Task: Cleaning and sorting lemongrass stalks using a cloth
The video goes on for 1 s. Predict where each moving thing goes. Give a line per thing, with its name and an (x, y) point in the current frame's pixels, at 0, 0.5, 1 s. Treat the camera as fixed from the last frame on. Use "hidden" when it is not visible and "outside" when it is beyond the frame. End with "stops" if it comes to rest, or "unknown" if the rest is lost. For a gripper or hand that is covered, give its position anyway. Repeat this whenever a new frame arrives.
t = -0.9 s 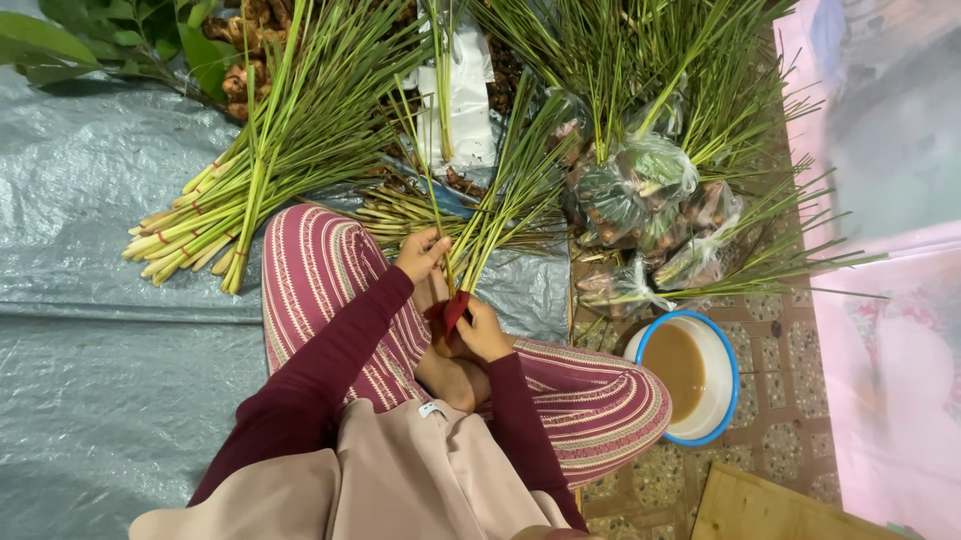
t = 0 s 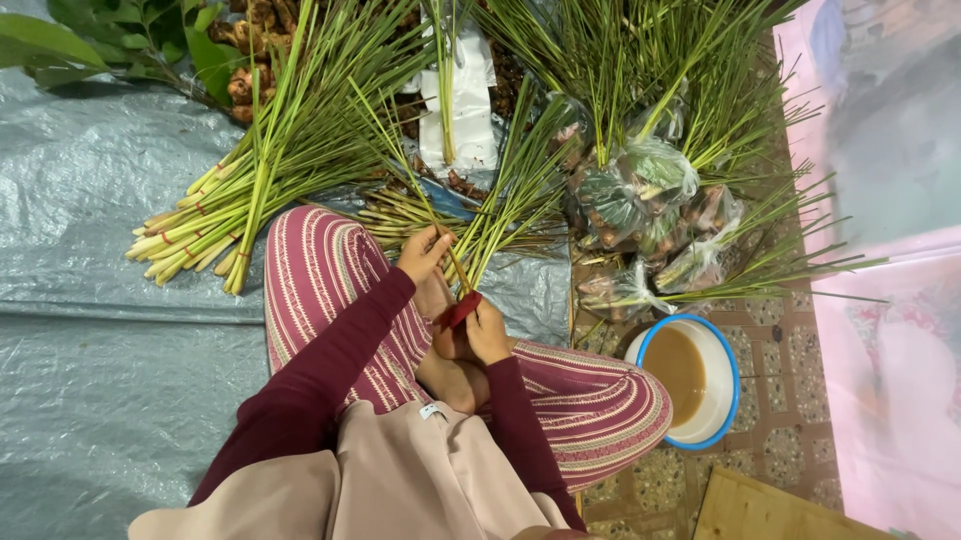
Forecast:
single lemongrass stalk: (413, 180) (433, 183) (415, 153)

